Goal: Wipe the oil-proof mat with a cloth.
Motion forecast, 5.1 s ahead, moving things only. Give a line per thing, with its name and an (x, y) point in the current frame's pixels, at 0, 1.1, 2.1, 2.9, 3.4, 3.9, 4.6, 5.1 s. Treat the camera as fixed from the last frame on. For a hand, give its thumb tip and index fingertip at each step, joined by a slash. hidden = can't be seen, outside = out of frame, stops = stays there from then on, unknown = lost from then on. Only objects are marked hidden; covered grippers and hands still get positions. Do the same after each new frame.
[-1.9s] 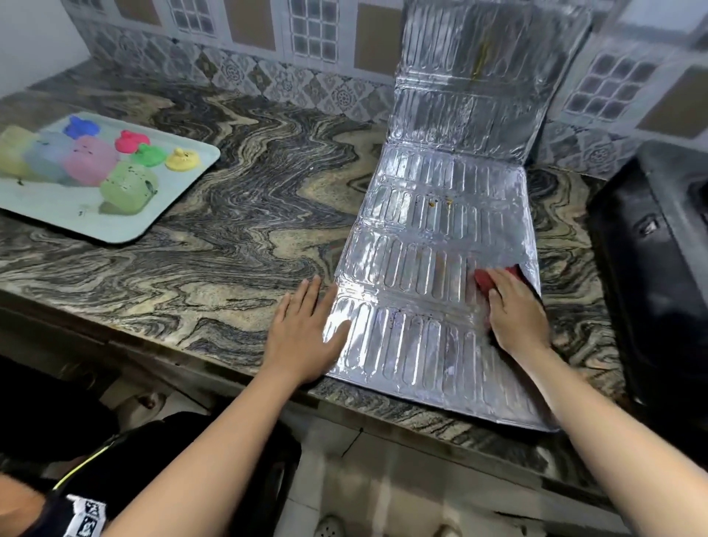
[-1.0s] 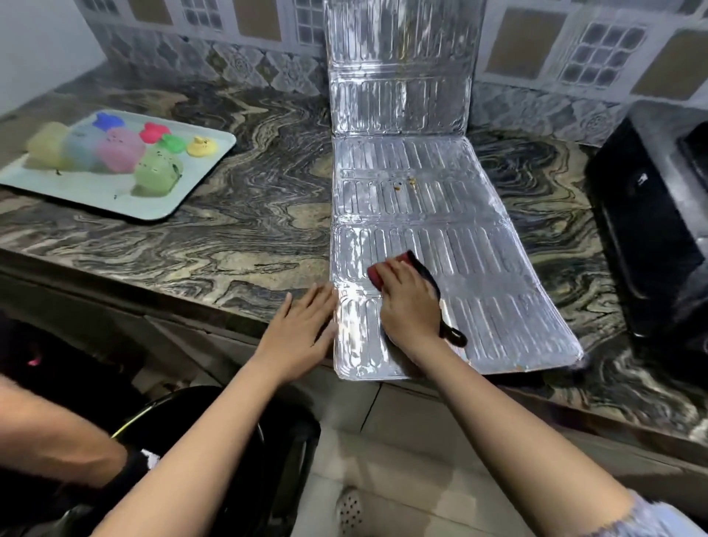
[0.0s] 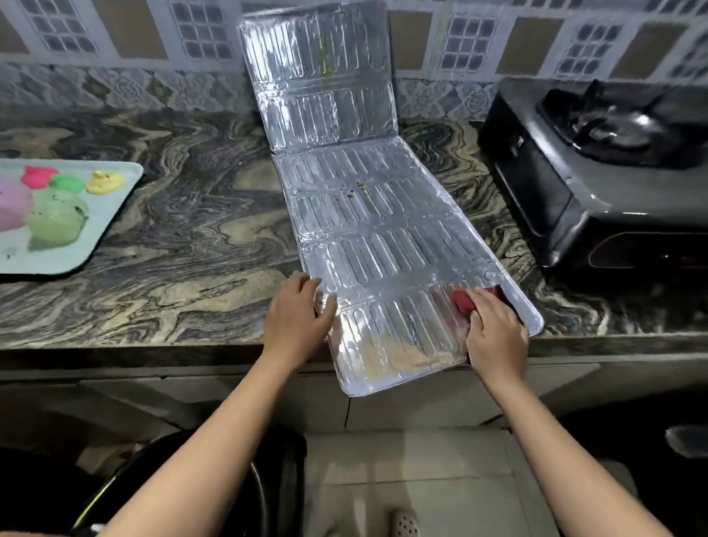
silver foil oil-proof mat: (363, 199) (394, 245) (397, 304) (379, 313) (380, 318) (378, 322) (379, 320) (384, 317)
red cloth with black trim: (476, 301) (433, 215) (453, 266) (389, 291) (365, 292) (326, 291) (291, 271) (358, 264)
left hand: (335, 292)/(320, 277) (365, 310)/(331, 274) (339, 324)/(302, 288) (303, 352)/(276, 302) (297, 353)/(268, 302) (285, 353)/(269, 302) (284, 347)/(266, 304) (285, 344)/(266, 302)
right hand: (476, 313)/(470, 288) (435, 214)/(429, 203) (449, 269)/(450, 249) (377, 292)/(381, 268) (352, 293)/(354, 273) (314, 295)/(313, 273) (281, 272)/(278, 254) (350, 263)/(348, 244)

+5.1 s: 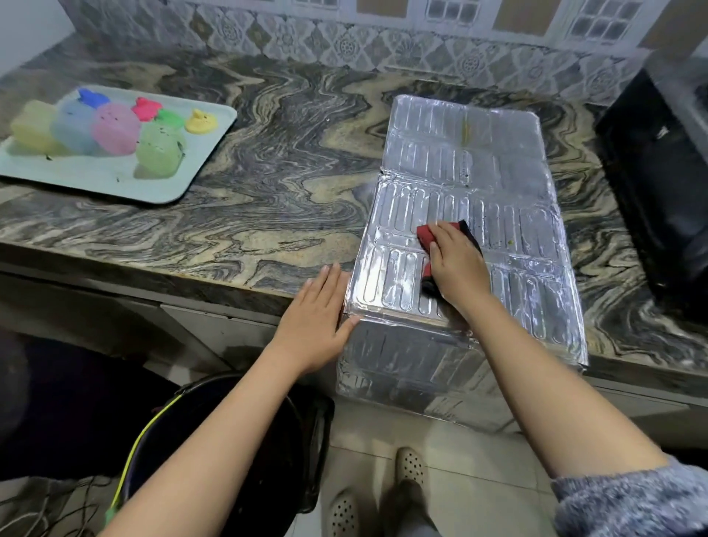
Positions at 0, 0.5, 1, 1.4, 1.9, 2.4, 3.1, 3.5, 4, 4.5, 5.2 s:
silver foil oil-proof mat: (465, 304) (511, 320) (502, 317) (501, 310) (502, 304) (490, 297) (495, 302) (488, 298) (470, 261) (470, 247) (474, 235)
red cloth with black trim: (440, 244) (481, 251) (529, 265) (578, 250) (459, 217) (412, 190) (535, 197) (537, 199) (534, 188) (478, 163) (403, 143)
left hand: (357, 311)/(344, 265) (417, 280)/(401, 239) (429, 270)/(414, 235) (429, 270)/(415, 235) (430, 266)/(414, 231) (414, 269)/(393, 233) (417, 270)/(395, 234) (427, 227)/(398, 204) (423, 194)/(394, 170) (419, 194)/(393, 165) (424, 190)/(397, 161)
right hand: (434, 241)/(432, 221) (475, 249)/(473, 230) (522, 264)/(519, 242) (577, 248)/(582, 233) (451, 217)/(447, 200) (410, 187)/(402, 172) (540, 198)/(538, 184) (541, 199)/(539, 184) (539, 188)/(541, 174) (475, 160)/(475, 149) (400, 142)/(392, 130)

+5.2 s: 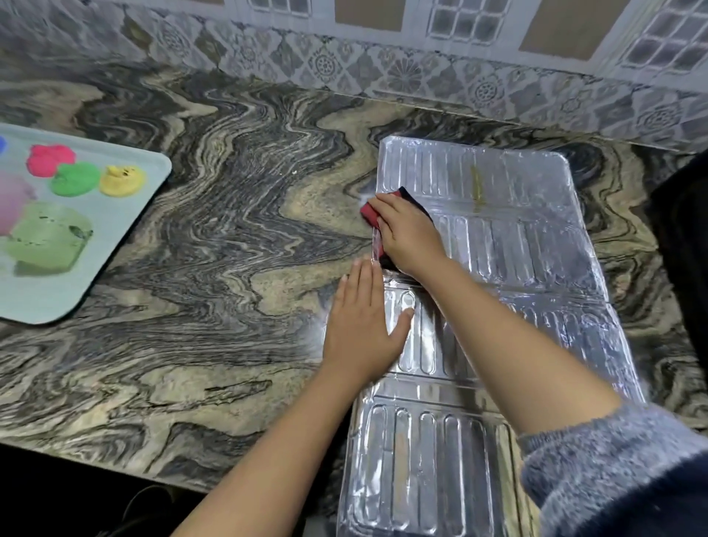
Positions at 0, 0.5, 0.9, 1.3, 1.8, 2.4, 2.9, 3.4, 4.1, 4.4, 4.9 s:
silver foil oil-proof mat: (476, 382) (463, 383) (470, 387) (468, 382) (473, 348) (473, 336) (468, 319) (467, 327) (469, 342) (467, 349) (469, 356)
red cloth with black trim: (385, 216) (440, 224) (526, 239) (551, 230) (541, 206) (424, 193) (381, 168) (455, 166) (554, 200) (527, 231) (523, 247)
left hand: (407, 303)/(372, 255) (400, 307)/(365, 260) (405, 309)/(370, 261) (419, 294)/(373, 252) (417, 266)/(380, 227) (417, 263)/(380, 222) (414, 260)/(377, 219) (415, 263)/(373, 222) (419, 266)/(378, 223) stops
right hand: (381, 217)/(371, 197) (440, 224)/(436, 203) (530, 236)/(524, 217) (557, 231)/(556, 212) (544, 206)/(543, 189) (416, 195)/(406, 177) (374, 169)/(368, 151) (455, 159)/(456, 142) (550, 197)/(562, 180) (524, 218)/(527, 202) (524, 224)/(521, 214)

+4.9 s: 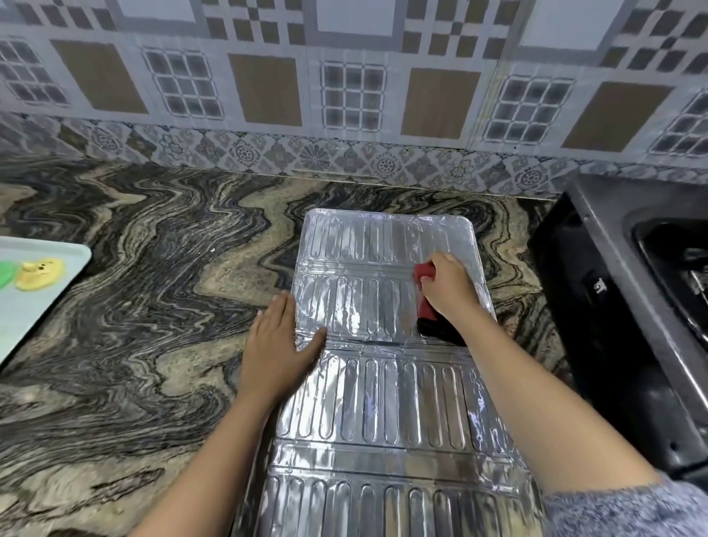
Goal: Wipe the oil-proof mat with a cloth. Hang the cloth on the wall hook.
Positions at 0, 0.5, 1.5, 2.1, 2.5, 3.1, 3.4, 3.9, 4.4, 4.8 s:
silver foil oil-proof mat: (389, 410) (388, 422) (383, 465) stops
red cloth with black trim: (431, 297) (399, 303) (404, 260) (496, 263) (692, 179) outside outside outside outside outside
left hand: (326, 327)/(290, 289) (334, 305)/(303, 262) (381, 224)/(366, 209) (461, 209)/(481, 185) (683, 102)/outside outside outside outside outside outside
right hand: (427, 276)/(426, 267) (394, 280)/(387, 266) (405, 204)/(399, 190) (532, 201)/(528, 166) outside outside outside outside outside outside

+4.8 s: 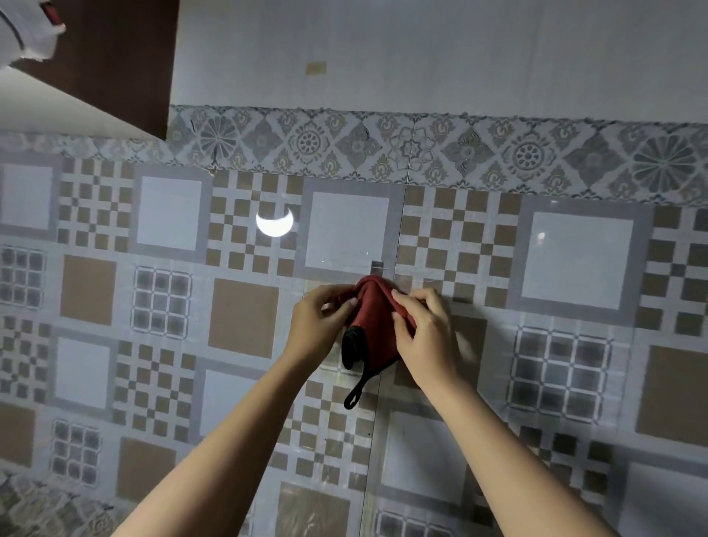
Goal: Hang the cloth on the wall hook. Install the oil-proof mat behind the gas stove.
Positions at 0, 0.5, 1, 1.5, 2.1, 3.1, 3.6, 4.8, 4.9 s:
red cloth with black trim: (374, 324) (371, 321) (360, 312) (372, 319) stops
left hand: (356, 298)/(358, 283) (354, 300)/(354, 282) (310, 288)/(296, 264) unknown
right hand: (397, 312)/(394, 289) (397, 317)/(395, 298) (359, 313)/(360, 283) outside unknown

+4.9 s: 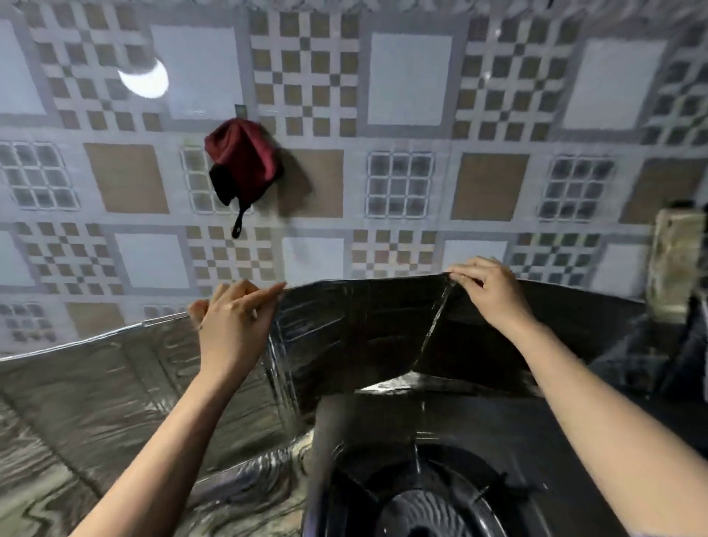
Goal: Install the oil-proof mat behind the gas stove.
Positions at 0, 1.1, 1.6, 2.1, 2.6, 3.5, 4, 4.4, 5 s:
silver foil oil-proof mat: (343, 349) (464, 351) (404, 360) (433, 349) (444, 341) (442, 329) (445, 334) (445, 345) (432, 347)
left hand: (278, 298)/(281, 287) (329, 313)/(341, 289) (316, 340)/(330, 310) (323, 315)/(317, 289) (331, 292)/(322, 273) (333, 283)/(324, 267) (328, 292)/(325, 273) (318, 305)/(313, 284) (298, 327)/(303, 301)
right hand: (450, 276)/(445, 270) (384, 292)/(371, 290) (362, 294)/(348, 293) (364, 288)/(350, 287) (362, 283)/(349, 276) (361, 272)/(350, 269) (362, 274)/(353, 272) (354, 283)/(343, 282) (349, 285)/(339, 283)

